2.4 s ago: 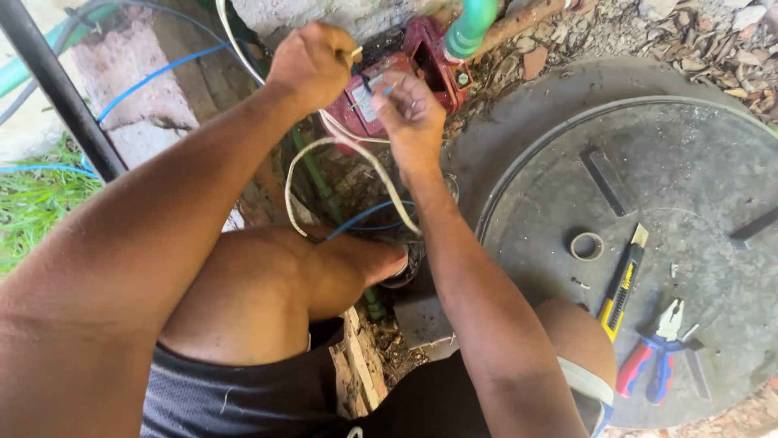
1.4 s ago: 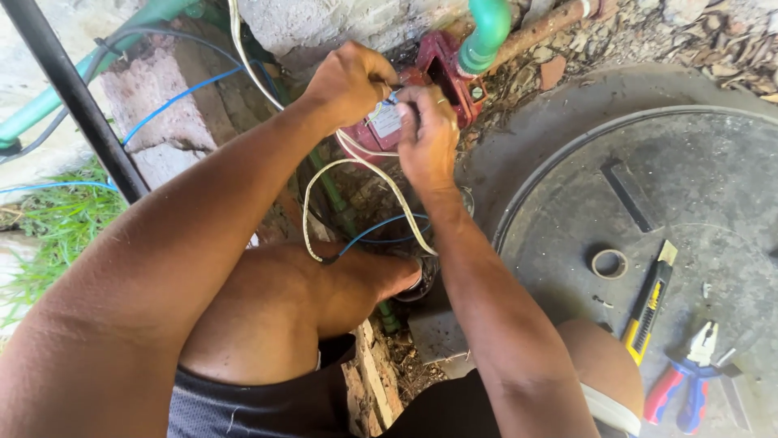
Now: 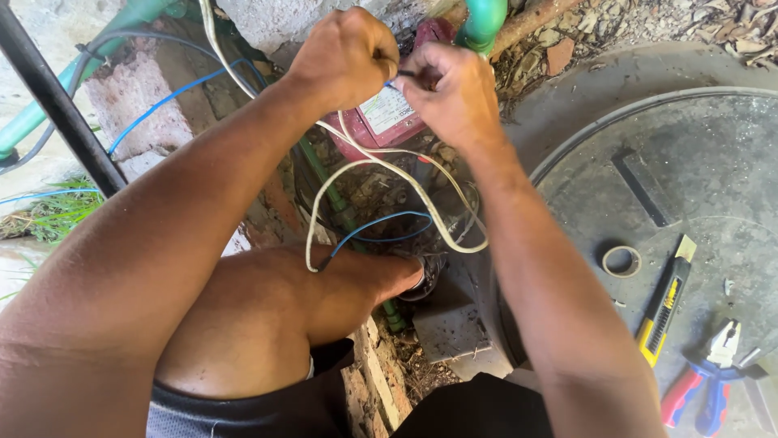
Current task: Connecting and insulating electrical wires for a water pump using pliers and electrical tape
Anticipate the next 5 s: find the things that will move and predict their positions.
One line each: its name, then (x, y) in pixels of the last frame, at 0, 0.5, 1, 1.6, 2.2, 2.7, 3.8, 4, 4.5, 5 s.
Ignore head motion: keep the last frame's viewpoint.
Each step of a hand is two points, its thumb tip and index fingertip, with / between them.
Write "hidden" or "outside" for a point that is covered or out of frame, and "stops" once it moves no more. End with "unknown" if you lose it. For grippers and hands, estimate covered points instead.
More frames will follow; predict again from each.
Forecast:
yellow and black utility knife: (667, 301) (667, 301) (667, 301) (667, 301) (667, 301) (667, 301) (667, 301) (667, 301) (667, 301) (747, 290)
black pump cable with blue lead: (401, 75) (406, 77) (393, 80) (394, 96) (395, 85) (405, 79) (427, 96) (422, 98) (424, 91) (426, 84)
white electrical cable: (389, 167) (403, 166) (399, 165) (394, 171) (389, 174) (400, 178) (363, 246) stops
left hand: (391, 66)/(401, 71) (386, 70)/(403, 73) (387, 67)/(399, 72) (390, 83)/(388, 91) (357, 74)/(369, 84) (363, 72)/(382, 89) (417, 120)/(445, 78) (428, 109)/(429, 100) (430, 120)/(439, 122) (433, 91)/(439, 90)
right hand: (404, 82)/(407, 81) (407, 83)/(409, 76) (401, 89)/(398, 68) (386, 112)/(394, 105) (382, 84)/(394, 89) (397, 91)/(396, 82) (446, 92)/(445, 90) (447, 101)/(446, 99) (624, 175)/(619, 190) (721, 279)/(768, 266)

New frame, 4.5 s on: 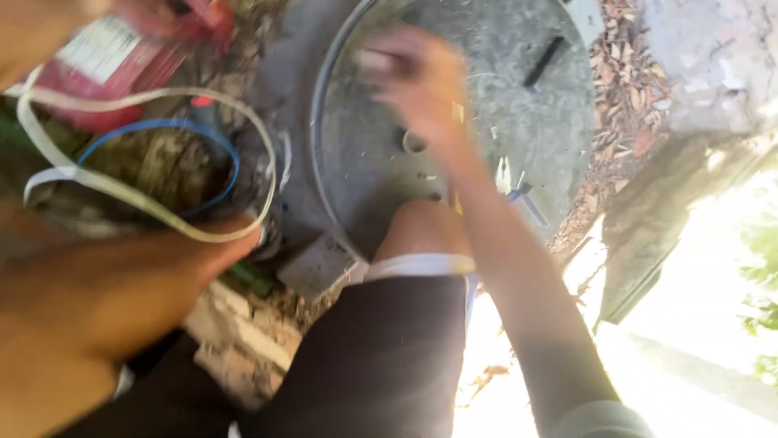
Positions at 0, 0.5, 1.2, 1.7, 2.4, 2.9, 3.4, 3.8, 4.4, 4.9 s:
yellow and black utility knife: (457, 164) (501, 130) outside (104, 10) (186, 87) outside (198, 74) (117, 1) (175, 76) (181, 22)
black pump cable with blue lead: (149, 3) outside (133, 31) (136, 46) (150, 16) (146, 12) outside (109, 48) (125, 34) (99, 84)
left hand: (175, 41)/(190, 42) (162, 2)/outside (137, 36)/(150, 33) (145, 45)/(147, 52) (144, 20)/(156, 24) (150, 22)/(140, 16) outside/(160, 2) (123, 29)/(126, 7) (126, 11)/(132, 12) (116, 77)/(137, 69)
right hand: (396, 59)/(396, 74) (489, 131)/(513, 109) (132, 13)/(154, 13) (128, 25)/(155, 17) (161, 7)/(178, 66) (147, 7)/(176, 25) outside/(171, 39) (125, 22)/(157, 10) (147, 2)/(166, 58) (139, 76)/(168, 34)

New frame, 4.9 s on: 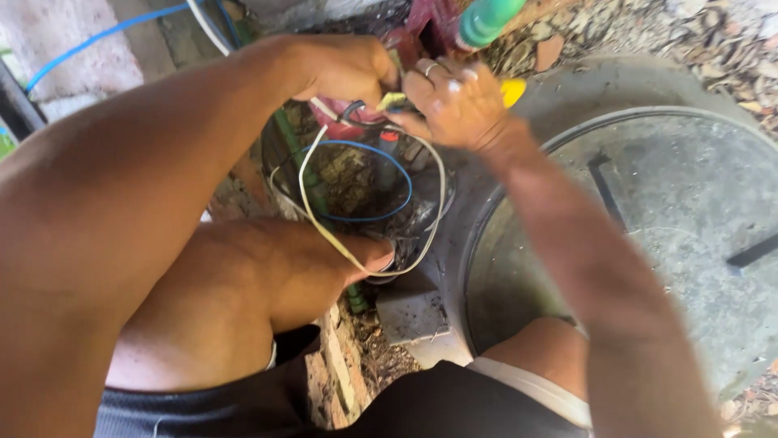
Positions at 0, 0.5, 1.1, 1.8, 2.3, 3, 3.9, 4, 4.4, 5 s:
yellow and black utility knife: (450, 97) (458, 100) (428, 56) (424, 59) (443, 143) (614, 289) (656, 257) stops
black pump cable with blue lead: (355, 112) (370, 107) (407, 78) (406, 78) (405, 75) (409, 76) (422, 100) (409, 98) (399, 111) (405, 122)
left hand: (368, 111)/(385, 110) (387, 104)/(391, 104) (421, 75)/(422, 72) (415, 70)/(411, 70) (411, 58)/(418, 59) (419, 75)/(420, 72) (410, 94)/(409, 109) (402, 91)/(407, 101) (392, 128)/(403, 111) (398, 111)/(405, 123)
right hand: (388, 119)/(420, 92) (395, 104)/(431, 78) (432, 65)/(441, 92) (425, 68)/(414, 91) (432, 61)/(424, 109) (646, 216)/(694, 198) (428, 112)/(424, 128) (418, 117)/(424, 93) (418, 118)/(426, 125) (430, 132)/(419, 149)

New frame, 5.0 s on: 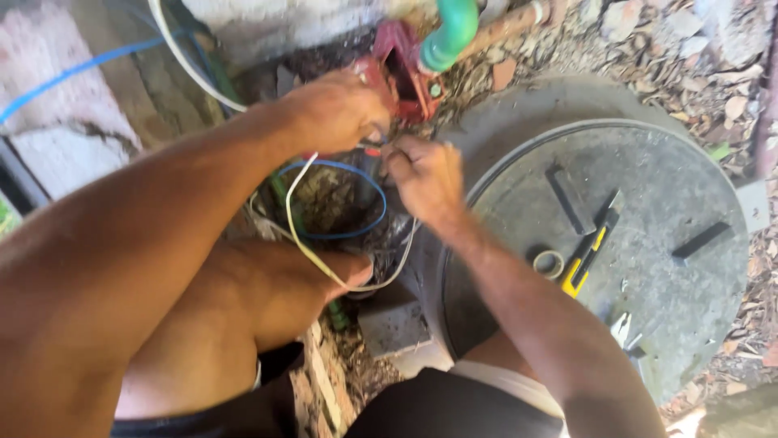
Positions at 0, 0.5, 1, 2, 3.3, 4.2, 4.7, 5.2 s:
black pump cable with blue lead: (374, 142) (384, 135) (394, 131) (361, 88) (353, 88) (351, 113) (356, 107) (314, 111)
left hand: (367, 132)/(374, 144) (358, 141)/(358, 139) (354, 124)/(376, 132) (309, 86)/(324, 39) (338, 88)/(347, 93) (348, 96)/(359, 95) (356, 111)/(359, 103) (337, 101)/(339, 96)
right hand: (398, 150)/(389, 166) (396, 153)/(395, 151) (400, 150)/(398, 162) (514, 253)/(515, 239) (376, 85)/(369, 60) (376, 127)/(357, 89) (370, 109)/(368, 108) (435, 142)/(426, 139)

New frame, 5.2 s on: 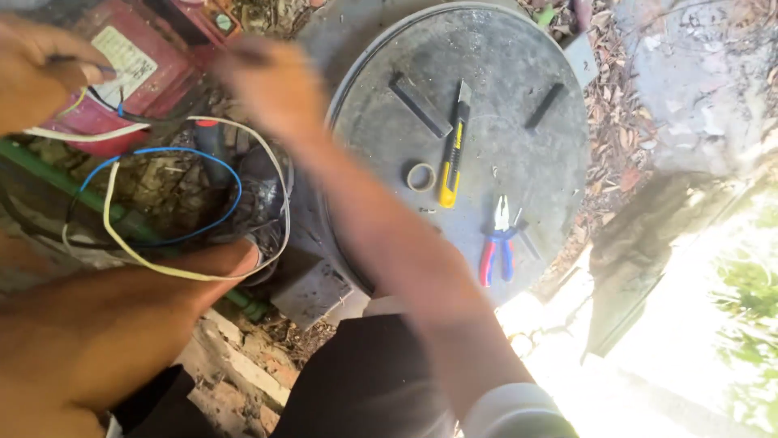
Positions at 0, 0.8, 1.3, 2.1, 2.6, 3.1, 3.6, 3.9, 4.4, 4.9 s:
yellow and black utility knife: (455, 146) (394, 167) (111, 69) (125, 49) (104, 34) (96, 36) (88, 37) (120, 63) (227, 105) (327, 144)
black pump cable with blue lead: (100, 92) (116, 24) (100, 34) (96, 48) (97, 35) (101, 23) (105, 13) (95, 18) (110, 22) (125, 26)
left hand: (125, 71)/(126, 63) (100, 39)/(106, 33) (100, 43)/(98, 41) (107, 56)/(103, 56) (106, 41)/(101, 48) (64, 38)/(69, 33) (104, 25)/(116, 26) (83, 20)/(102, 25) (104, 30)/(109, 30) (101, 12)/(114, 14)
right hand: (253, 87)/(244, 87) (396, 128)/(403, 93) (113, 49)/(101, 31) (84, 41)/(126, 41) (88, 30)/(118, 44) (241, 66)/(253, 67) (88, 14)/(147, 61) (91, 3)/(137, 64) (101, 6)/(129, 18) (269, 106)/(273, 65)

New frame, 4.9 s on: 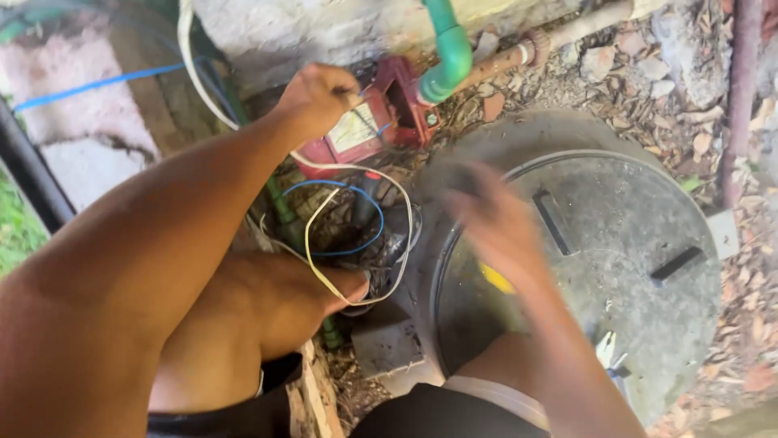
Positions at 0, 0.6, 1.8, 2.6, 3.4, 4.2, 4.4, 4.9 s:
yellow and black utility knife: (477, 231) (579, 284) stops
black pump cable with blue lead: (365, 109) (367, 122) (351, 123) (360, 126) (366, 131) (366, 123) (368, 125) (342, 150)
left hand: (357, 99)/(362, 101) (361, 109)/(360, 106) (330, 129)/(337, 124) (356, 128)/(357, 119) (339, 142)/(341, 135) (345, 145)/(355, 138) (351, 148)/(352, 143) (324, 129)/(325, 132)
right hand: (446, 190)/(452, 162) (521, 197)/(513, 181) (366, 123)/(376, 153) (374, 146)/(369, 140) (361, 134)/(376, 139) (355, 130)/(364, 140) (353, 125)/(367, 136) (413, 140)/(416, 130)

